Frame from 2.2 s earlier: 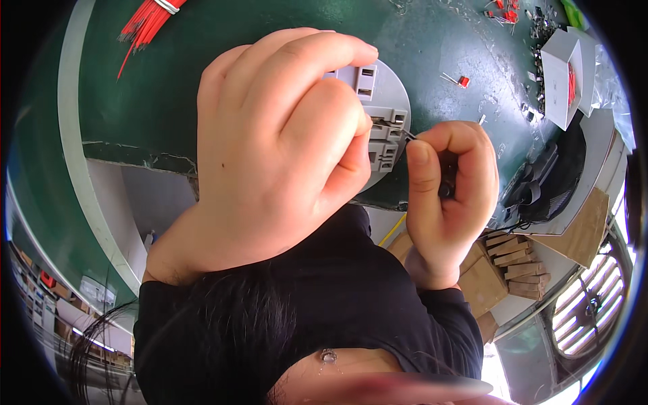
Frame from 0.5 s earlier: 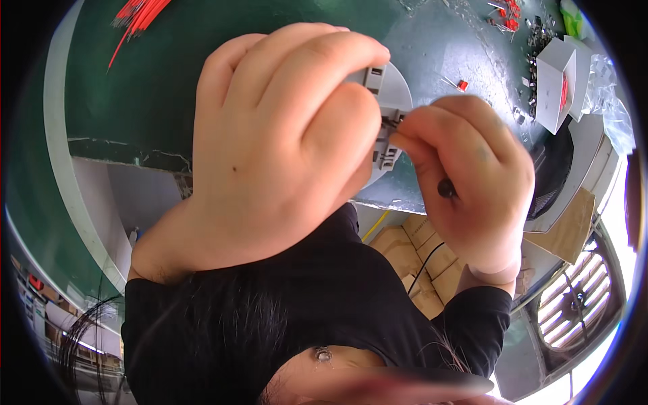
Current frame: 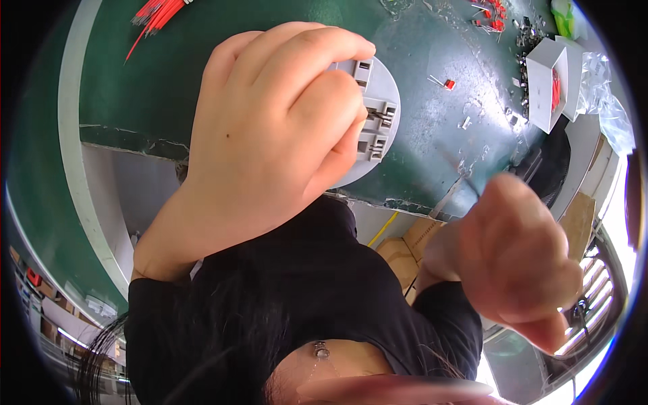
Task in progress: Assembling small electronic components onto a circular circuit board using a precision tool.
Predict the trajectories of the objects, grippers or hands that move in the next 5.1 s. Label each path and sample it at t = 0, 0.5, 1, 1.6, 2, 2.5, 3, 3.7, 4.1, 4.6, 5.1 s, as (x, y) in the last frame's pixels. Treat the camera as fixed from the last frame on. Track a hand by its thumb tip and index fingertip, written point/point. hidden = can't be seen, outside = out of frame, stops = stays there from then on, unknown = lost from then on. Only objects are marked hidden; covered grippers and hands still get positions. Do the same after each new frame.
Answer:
round gray plastic terminal base: (356, 116) (350, 103) (348, 98) (51, 231) stops
round gray plastic terminal base: hidden hidden hidden (100, 305) (120, 274) (309, 105) (364, 102) (364, 102) (360, 110) (366, 105) (370, 106)
thin precision screwdriver: (478, 196) (414, 141) (431, 98) (496, 160) (510, 170) (475, 128) (464, 128) (434, 177) (430, 170) (451, 172) (453, 179)
small metal contact clip: hidden hidden hidden hidden hidden hidden (458, 96) (413, 131) (402, 129) (430, 129) (428, 139)
red capacitor with wire leads: hidden hidden hidden hidden hidden hidden hidden (403, 64) (406, 108) (409, 108) (410, 111)
left hand: (321, 108)/(330, 110) (332, 170)/(349, 115) (323, 172)/(353, 102) (96, 296)/(104, 323) (63, 255)/(62, 273) (309, 174)/(310, 88) (437, 65)/(440, 45) (384, 60)/(406, 52) (370, 97)/(395, 94) (372, 105)/(398, 97) (375, 107)/(400, 99)
right hand: (484, 283)/(458, 255) (566, 316)/(500, 242) (601, 149)/(494, 137) (568, 230)/(529, 210) (549, 204)/(517, 192) (462, 99)/(468, 100) (453, 101)/(464, 99) (416, 135)/(432, 129) (398, 136)/(415, 127) (414, 137)/(440, 127) (416, 142)/(438, 133)

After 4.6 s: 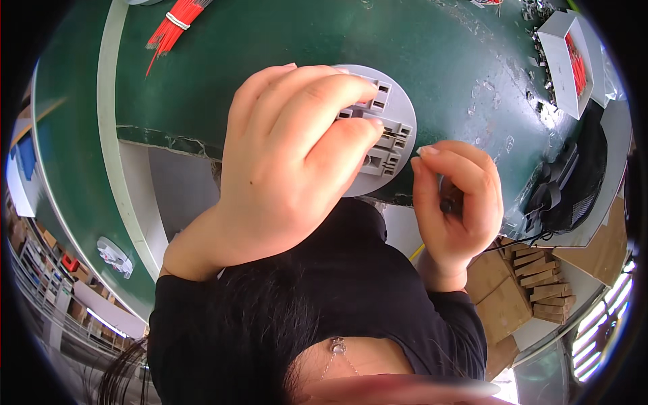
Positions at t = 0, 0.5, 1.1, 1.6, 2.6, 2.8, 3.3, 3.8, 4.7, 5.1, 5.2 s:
round gray plastic terminal base: (360, 130) (365, 131) (377, 133) (392, 131) (392, 133) (393, 132) (395, 135) (321, 130) (307, 132) (339, 129) (339, 129)
thin precision screwdriver: (449, 202) (449, 212) (473, 202) (459, 190) (456, 191) (454, 191) (544, 192) (541, 167) (536, 142) (474, 202) (445, 205)
small metal contact clip: (417, 154) (413, 167) (429, 159) (419, 148) (415, 144) (414, 143) (399, 136) (367, 130) hidden hidden hidden
small metal contact clip: hidden hidden hidden hidden hidden hidden hidden hidden (516, 102) (484, 109) (474, 112)
red capacitor with wire leads: (389, 134) (389, 137) (390, 137) hidden hidden hidden hidden (348, 129) (332, 130) (352, 125) (351, 126)
left hand: (351, 134)/(367, 124) (354, 136)/(371, 126) (352, 132)/(364, 125) (351, 127)/(363, 126) (348, 127)/(361, 126) (348, 127)/(362, 126) (352, 126)/(363, 125) (321, 127)/(318, 125) (305, 129)/(303, 127) (317, 122)/(318, 123) (318, 124)/(320, 124)
right hand: (411, 162)/(428, 151) (411, 168)/(425, 159) (418, 162)/(446, 153) (419, 152)/(431, 143) (424, 150)/(427, 143) (426, 148)/(424, 142) (432, 167)/(409, 139) (553, 117)/(559, 95) (524, 115)/(528, 108) (442, 151)/(453, 133) (408, 149)/(413, 132)

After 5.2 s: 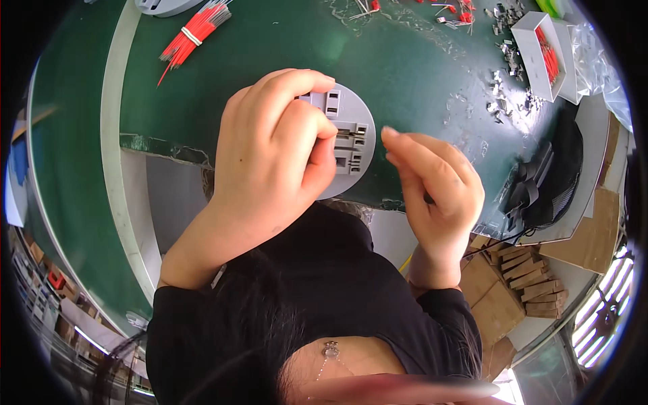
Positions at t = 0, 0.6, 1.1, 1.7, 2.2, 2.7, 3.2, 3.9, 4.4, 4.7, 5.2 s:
round gray plastic terminal base: (330, 140) (345, 141) (350, 141) (355, 140) (362, 140) (360, 139) (354, 140) (361, 141) (346, 134) (349, 137) (96, 255)
round gray plastic terminal base: hidden hidden hidden hidden hidden hidden (77, 95) (77, 95) (77, 95) (77, 95) (74, 215)
thin precision screwdriver: (429, 198) (417, 182) (415, 178) (413, 183) (516, 123) (514, 138) (448, 196) (374, 155) (382, 142) (379, 144) (474, 168)
small metal contact clip: (450, 120) (376, 144) (379, 144) (378, 146) (371, 137) (363, 138) (366, 137) hidden hidden hidden hidden
left hand: (314, 133)/(318, 130) (314, 132)/(318, 129) (317, 132)/(321, 129) (316, 131)/(320, 128) (319, 132)/(323, 132) (319, 130)/(322, 128) (319, 132)/(325, 129) (326, 136)/(326, 127) (316, 199)/(341, 134) (322, 200)/(344, 140) (107, 200)/(59, 219)
right hand: (393, 153)/(397, 137) (373, 153)/(388, 152) (374, 155)/(389, 155) (370, 156)/(388, 156) (390, 143)/(390, 138) (391, 156)/(376, 139) (546, 272)/(502, 287) (518, 311)/(427, 232) (562, 296)/(458, 214) (558, 297)/(452, 198) (569, 289)/(530, 258)

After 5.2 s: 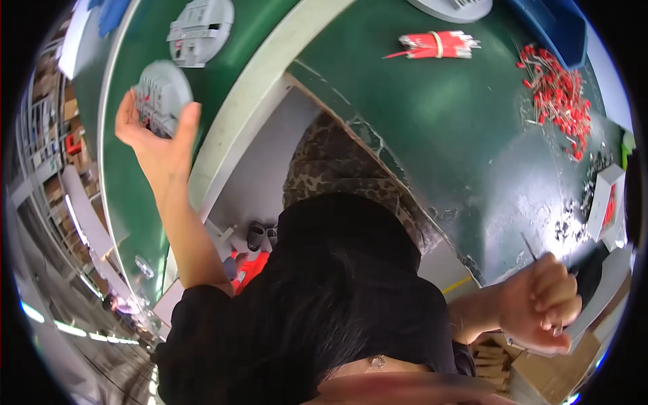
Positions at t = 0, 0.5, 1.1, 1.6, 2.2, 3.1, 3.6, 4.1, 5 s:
round gray plastic terminal base: (163, 99) (376, 46) (479, 189) (479, 189) (479, 189) (479, 189) (479, 189) (484, 188) (479, 187)
thin precision screwdriver: (535, 259) (558, 302) (536, 239) (536, 235) (529, 236) (533, 242) (512, 250) (512, 245) (517, 248)
red capacitor with wire leads: hidden hidden hidden hidden hidden (534, 144) (497, 185) (494, 189) (491, 188)
left hand: (212, 110)/(137, 93) (366, 118)/outside (549, 142)/(578, 130) (528, 152)/(550, 142) (525, 142)/(533, 135) (528, 138)/(533, 130) (489, 179)/(493, 171) (482, 185)/(490, 180) (476, 180)/(486, 176)
right hand: (557, 362)/(542, 333) (564, 274)/(562, 264) (540, 219)/(548, 211) (538, 219)/(549, 212) (533, 220)/(540, 218) (536, 222)/(544, 222) (515, 221)/(527, 218) (510, 219)/(529, 207) (519, 224)/(527, 220)

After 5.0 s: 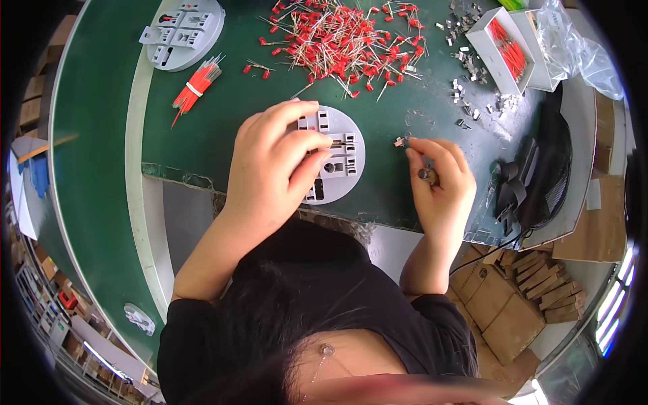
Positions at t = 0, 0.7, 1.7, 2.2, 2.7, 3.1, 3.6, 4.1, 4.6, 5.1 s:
round gray plastic terminal base: (320, 154) (318, 162) (327, 163) (328, 162) (329, 160) (329, 160) (329, 160) (329, 160) (308, 168) (311, 165)
thin precision screwdriver: (427, 174) (438, 184) (392, 196) (384, 196) (399, 197) (393, 195) (388, 197) (376, 203) (444, 187) (399, 192)
small metal contact clip: (400, 143) (404, 149) (362, 157) (352, 156) (364, 153) (356, 156) (352, 155) (346, 154) (334, 156) hidden
small metal contact clip: hidden (397, 150) (397, 150) (397, 150) (397, 150) (397, 150) (397, 150) (397, 150) (397, 150) (375, 156)
red capacitor with wire leads: (337, 145) (336, 155) hidden hidden hidden hidden hidden hidden (323, 160) (328, 157)
left hand: (319, 149)/(319, 140) (311, 158)/(316, 152) (312, 163)/(315, 160) (313, 163)/(315, 160) (314, 162)/(313, 160) (314, 161)/(314, 159) (314, 161)/(313, 160) (314, 160)/(313, 159) (296, 163)/(295, 162) (301, 162)/(302, 158)
right hand: (413, 151)/(416, 141) (406, 157)/(410, 146) (376, 164)/(373, 151) (378, 163)/(362, 149) (391, 161)/(374, 146) (384, 160)/(369, 148) (381, 160)/(363, 148) (386, 181)/(359, 154) (427, 167)/(415, 136) (368, 166)/(362, 149)

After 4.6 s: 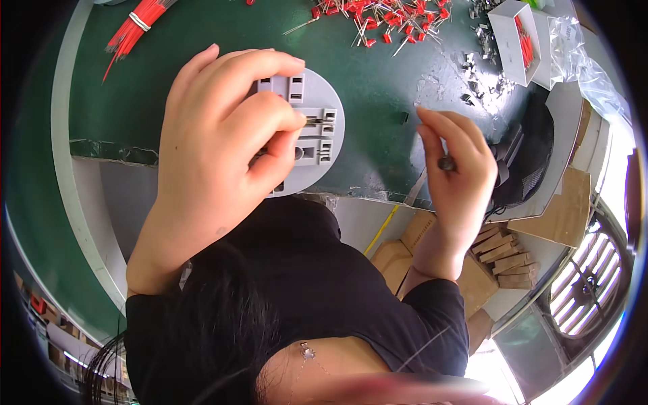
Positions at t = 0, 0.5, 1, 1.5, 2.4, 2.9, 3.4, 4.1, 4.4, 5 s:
round gray plastic terminal base: (292, 132) (297, 127) (303, 124) (308, 122) (313, 121) (322, 117) (318, 124) (293, 121) stops
thin precision screwdriver: (447, 164) (411, 170) (390, 158) (390, 159) (378, 165) (385, 150) (487, 160) (358, 140) (337, 130) (432, 169)
small metal contact clip: (404, 117) (378, 121) (349, 127) (350, 124) (336, 126) (334, 120) (343, 110) (330, 117) hidden hidden
left hand: (273, 123)/(276, 123) (279, 121)/(286, 118) (277, 124)/(287, 119) (280, 123)/(288, 117) (284, 120)/(288, 116) (286, 127)/(294, 121) (287, 121)/(290, 117) (277, 136)/(301, 107) (278, 165)/(305, 117) (274, 190)/(311, 118)
right hand: (425, 138)/(423, 104) (368, 132)/(370, 112) (342, 136)/(361, 125) (339, 138)/(362, 129) (355, 132)/(359, 117) (361, 136)/(352, 115) (375, 146)/(344, 109) (510, 300)/(435, 228) (478, 300)/(409, 206) (534, 252)/(429, 154)

